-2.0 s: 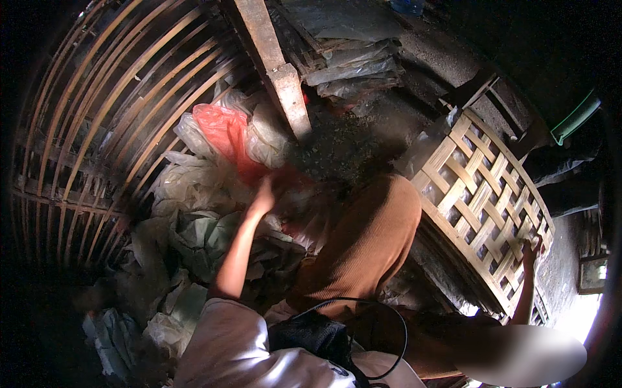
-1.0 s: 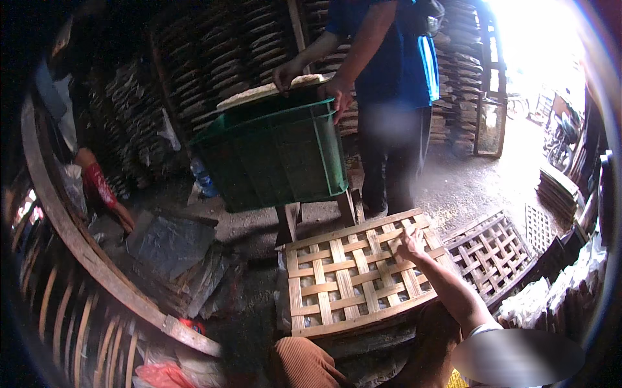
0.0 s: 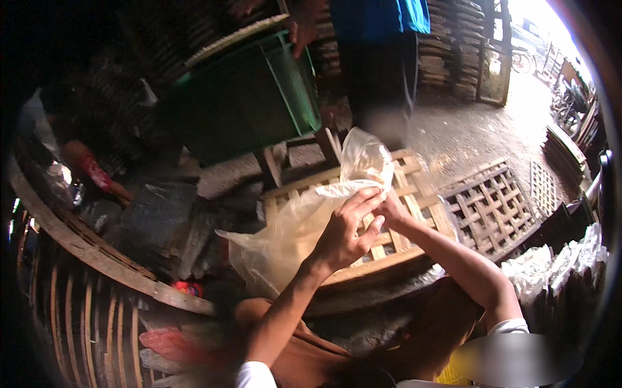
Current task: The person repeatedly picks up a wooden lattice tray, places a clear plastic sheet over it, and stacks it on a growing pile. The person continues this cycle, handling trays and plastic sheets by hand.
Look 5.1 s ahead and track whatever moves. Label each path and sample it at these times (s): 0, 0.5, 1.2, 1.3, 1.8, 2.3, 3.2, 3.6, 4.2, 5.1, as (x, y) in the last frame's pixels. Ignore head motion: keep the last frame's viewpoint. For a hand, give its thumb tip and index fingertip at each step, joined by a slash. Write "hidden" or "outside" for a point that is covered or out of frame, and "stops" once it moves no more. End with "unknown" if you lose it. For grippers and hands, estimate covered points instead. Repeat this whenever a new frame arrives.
clear plastic sheet: (306, 218) (352, 222) (376, 236) (382, 233) (378, 180) (364, 215) (358, 219) (345, 223) (350, 231) (359, 248)
left hand: (377, 223)/(382, 199) (402, 284)/(412, 249) (289, 252)/(288, 244) (284, 246)/(285, 240) (242, 216)/(243, 215) (284, 257)/(278, 257) (260, 225)/(262, 233) (246, 220)/(251, 226) (246, 228)/(246, 231) (269, 248)/(255, 246)
right hand: (360, 202)/(354, 187) (426, 184)/(406, 189) (456, 207)/(452, 210) (453, 202)/(449, 205) (455, 160)/(452, 154) (437, 194)/(449, 168) (428, 186)/(438, 182) (432, 176)/(436, 180) (440, 187)/(440, 188) (443, 200)/(448, 183)

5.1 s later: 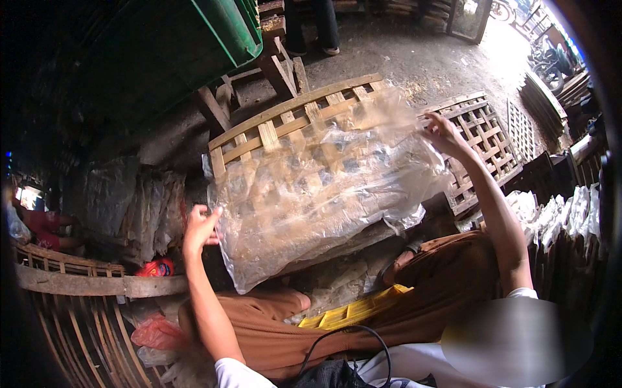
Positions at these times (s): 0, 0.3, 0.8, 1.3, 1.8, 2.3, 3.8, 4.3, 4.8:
clear plastic sheet: (326, 194) (315, 186) (321, 175) (315, 165) (317, 161) (317, 155) stops
dark wooden lattice tray: (473, 145) (473, 145) (473, 145) (473, 145) (473, 145) (473, 145) (482, 125) (456, 144) (423, 136)
left hand: (223, 207)/(208, 206) (216, 183)/(208, 180) (203, 172)/(203, 169) (201, 157)/(198, 152) (282, 171)/(268, 141) (287, 186)/(273, 154) (297, 186)/(278, 156) (288, 186)/(270, 157) unknown
right hand: (421, 133)/(426, 114) (392, 106)/(397, 101) (407, 90)/(410, 77) (404, 85)/(407, 74) (371, 144)/(360, 123) (448, 163)/(448, 156) (461, 144)/(474, 135) (404, 161)/(411, 145) (450, 163)/(457, 142)

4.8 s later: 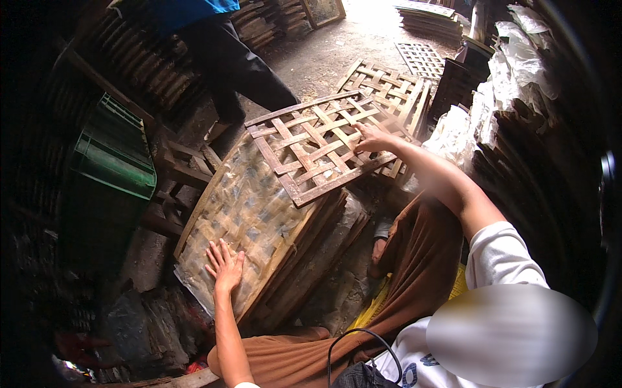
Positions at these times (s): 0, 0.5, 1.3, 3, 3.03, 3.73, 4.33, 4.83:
dark wooden lattice tray: (323, 143) (325, 142) (340, 120) (254, 220) stops
right hand: (355, 148)/(352, 125) (342, 153)/(330, 135) (352, 136)/(338, 108) (251, 248)/(233, 217) (251, 249)/(232, 218) (255, 193)/(241, 184) (266, 153)/(258, 148) (267, 142)/(258, 138)

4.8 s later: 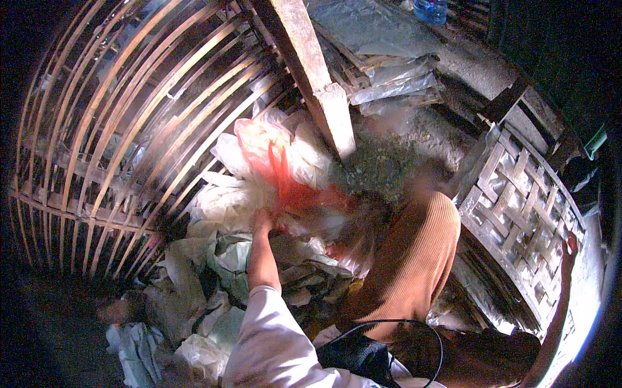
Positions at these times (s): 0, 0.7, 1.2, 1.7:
crumpled translucent plastic sheet: (238, 202) (284, 146) (505, 155) (514, 202)
left hand: (271, 212)/(265, 206) (335, 141)/(329, 123) (540, 178)/(538, 177) (534, 240)/(541, 240)
right hand: (563, 239)/(567, 230) (562, 242)/(568, 231) (552, 233)/(565, 212) (533, 248)/(538, 229)

